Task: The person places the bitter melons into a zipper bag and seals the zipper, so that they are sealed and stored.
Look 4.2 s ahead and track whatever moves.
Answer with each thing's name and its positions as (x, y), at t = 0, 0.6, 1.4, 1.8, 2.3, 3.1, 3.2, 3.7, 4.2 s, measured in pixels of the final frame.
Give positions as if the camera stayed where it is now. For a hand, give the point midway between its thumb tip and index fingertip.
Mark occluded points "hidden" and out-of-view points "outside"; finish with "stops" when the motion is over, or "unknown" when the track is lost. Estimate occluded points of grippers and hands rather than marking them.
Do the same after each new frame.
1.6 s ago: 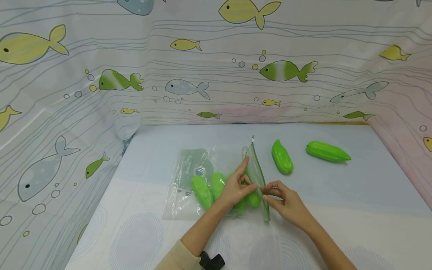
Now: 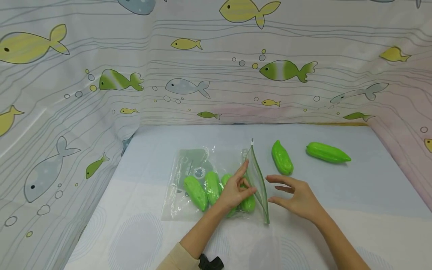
right hand: (265, 191) (270, 184) (276, 177) (278, 174) (279, 171) (280, 166) (279, 166) (279, 165) (280, 163)

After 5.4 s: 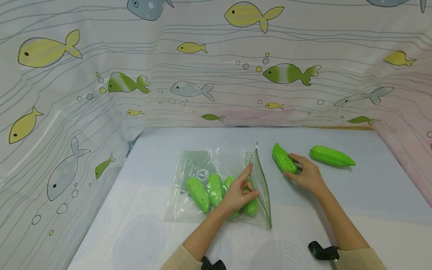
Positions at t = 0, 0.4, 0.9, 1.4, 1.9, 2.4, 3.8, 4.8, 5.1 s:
green bitter melon: (285, 160) (285, 161) (287, 160) (286, 160) (285, 160) (284, 162) (284, 170) (277, 180) (275, 183)
right hand: (285, 166) (287, 166) (289, 166) (289, 168) (288, 169) (289, 171) (289, 180) (281, 190) (279, 192)

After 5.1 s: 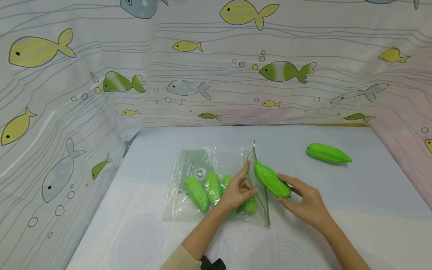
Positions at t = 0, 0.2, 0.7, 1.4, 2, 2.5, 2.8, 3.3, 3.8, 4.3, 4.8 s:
green bitter melon: (248, 202) (248, 202) (248, 202) (248, 202) (242, 201) (236, 195) (231, 195) stops
green bitter melon: (272, 181) (271, 183) (269, 186) (264, 190) (258, 196) (252, 200) (247, 201) (244, 204) stops
green bitter melon: (196, 194) (196, 194) (196, 194) (196, 194) (192, 193) (188, 192) (185, 192) stops
green bitter melon: (213, 190) (213, 190) (213, 190) (213, 190) (209, 190) (205, 190) (201, 190) stops
green bitter melon: (229, 195) (229, 195) (229, 195) (229, 195) (225, 193) (220, 192) (216, 192) stops
right hand: (276, 190) (275, 193) (273, 195) (264, 198) (259, 198) (257, 203) (257, 203) (255, 206) (263, 197) (272, 192) (283, 185)

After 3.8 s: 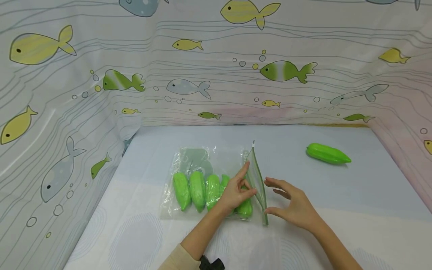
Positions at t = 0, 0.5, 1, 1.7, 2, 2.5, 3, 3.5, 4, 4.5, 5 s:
right hand: (263, 197) (271, 192) (282, 185) (296, 179) (301, 178) (304, 176) (308, 173) (312, 172) (315, 169) (319, 167) (320, 164)

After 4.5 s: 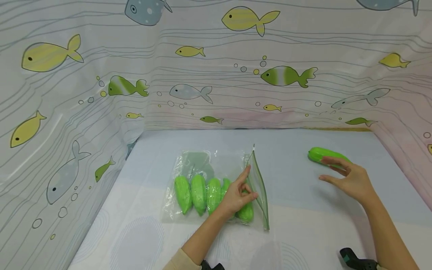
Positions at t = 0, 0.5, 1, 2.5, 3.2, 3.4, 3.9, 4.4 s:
right hand: (320, 171) (321, 168) (322, 166) (327, 155) (329, 155) (329, 156) (330, 158) (330, 160)

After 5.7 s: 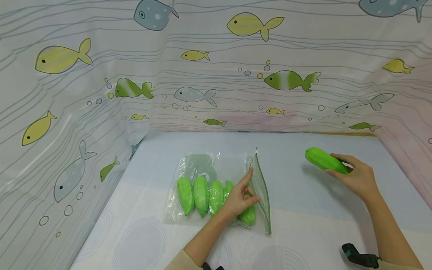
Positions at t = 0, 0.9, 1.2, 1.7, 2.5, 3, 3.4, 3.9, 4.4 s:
green bitter melon: (327, 161) (323, 161) (323, 161) (322, 162) (319, 166) (318, 167) (317, 168) (316, 170) (315, 172)
right hand: (327, 164) (323, 164) (324, 165) (323, 166) (320, 170) (319, 171) (318, 172) (317, 175) (316, 176)

